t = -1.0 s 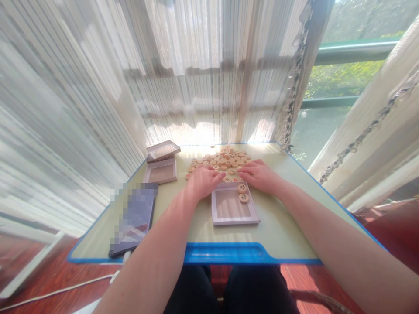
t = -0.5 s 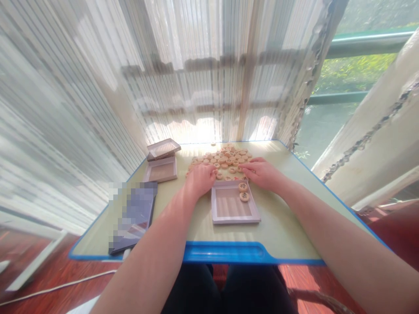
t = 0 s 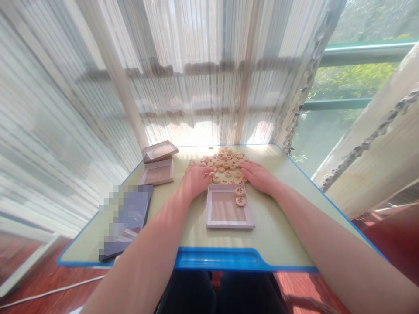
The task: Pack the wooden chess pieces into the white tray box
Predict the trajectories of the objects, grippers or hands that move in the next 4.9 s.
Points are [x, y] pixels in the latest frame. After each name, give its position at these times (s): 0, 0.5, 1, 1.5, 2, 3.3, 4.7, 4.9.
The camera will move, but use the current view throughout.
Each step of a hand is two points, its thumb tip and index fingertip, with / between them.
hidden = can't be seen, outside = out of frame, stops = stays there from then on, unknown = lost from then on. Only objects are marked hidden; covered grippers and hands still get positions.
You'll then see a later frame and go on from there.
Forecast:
left hand: [206, 174]/[214, 172] [211, 172]/[215, 171] [210, 172]/[211, 171] [211, 173]/[215, 169] [211, 169]/[216, 168] [206, 171]/[210, 176] [202, 185]/[197, 187] [199, 182]/[198, 187]
right hand: [243, 169]/[239, 165] [243, 169]/[237, 168] [243, 171]/[245, 166] [244, 172]/[247, 173] [251, 169]/[243, 168] [242, 172]/[238, 173] [244, 171]/[238, 169] [242, 171]/[237, 170]

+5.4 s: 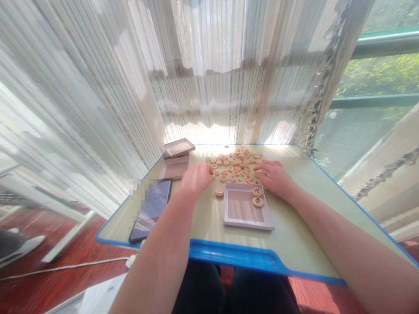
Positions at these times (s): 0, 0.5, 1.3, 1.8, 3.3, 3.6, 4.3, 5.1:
left hand: [209, 177]/[211, 178] [220, 188]/[216, 186] [213, 178]/[213, 180] [205, 173]/[210, 170] [206, 173]/[210, 172] unknown
right hand: [258, 172]/[254, 172] [256, 172]/[252, 173] [257, 173]/[254, 174] [256, 173]/[253, 174] [259, 171]/[256, 174] [258, 172]/[256, 175] [260, 171]/[256, 169] [243, 164]/[238, 159]

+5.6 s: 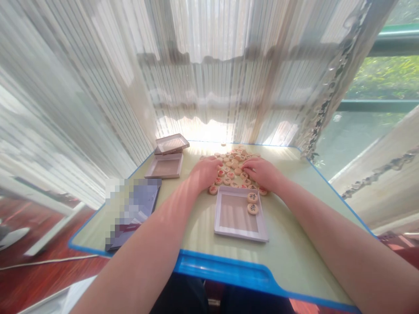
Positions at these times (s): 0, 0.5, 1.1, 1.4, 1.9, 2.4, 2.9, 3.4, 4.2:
left hand: [215, 169]/[224, 169] [216, 171]/[225, 173] [214, 174]/[224, 174] [212, 173]/[224, 174] [213, 174]/[223, 175] [211, 170]/[221, 165] [200, 164]/[209, 158] [196, 161]/[200, 154] [213, 161]/[211, 161]
right hand: [245, 168]/[241, 170] [250, 170]/[245, 168] [260, 169]/[251, 166] [253, 173]/[247, 173] [249, 168]/[242, 169] [249, 173]/[243, 176] [242, 174]/[243, 176] [242, 167]/[240, 169] [244, 167]/[237, 165]

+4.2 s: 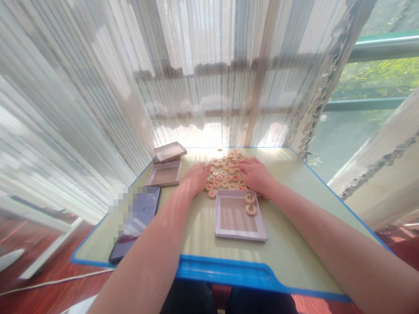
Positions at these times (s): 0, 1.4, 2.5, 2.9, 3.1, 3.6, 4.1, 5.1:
left hand: [209, 166]/[208, 166] [220, 176]/[226, 178] [221, 169]/[223, 165] [229, 170]/[228, 166] [230, 170]/[227, 168] [231, 171]/[229, 170] [227, 168]/[227, 166] [232, 184]/[233, 182]
right hand: [240, 170]/[233, 168] [241, 171]/[239, 171] [234, 172]/[232, 171] [231, 171]/[228, 170] [232, 171]/[227, 170] [233, 171]/[227, 165] [230, 171]/[226, 165] [253, 204]/[251, 195]

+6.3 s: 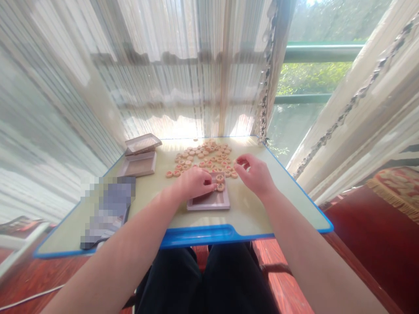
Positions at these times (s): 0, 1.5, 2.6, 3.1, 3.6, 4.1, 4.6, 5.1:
left hand: [216, 185]/[207, 191] [222, 190]/[208, 190] [218, 188]/[215, 188] [217, 189]/[217, 188] [218, 189]/[215, 191] [219, 189]/[219, 190] stops
right hand: [236, 166]/[237, 164] [226, 177]/[226, 173] [225, 177]/[226, 174] [225, 184]/[222, 181] [226, 187]/[225, 188] [225, 188]/[224, 188] [228, 184]/[230, 179] [228, 185]/[229, 180]

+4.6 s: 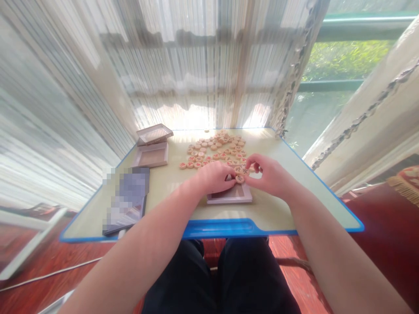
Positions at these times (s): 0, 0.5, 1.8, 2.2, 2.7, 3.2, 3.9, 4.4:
right hand: [246, 177]/[248, 171] [246, 178]/[247, 173] [246, 176]/[247, 172] [243, 179]/[242, 175] [242, 181]/[244, 179] [244, 182]/[245, 178] [243, 181]/[245, 177] [251, 163]/[253, 162]

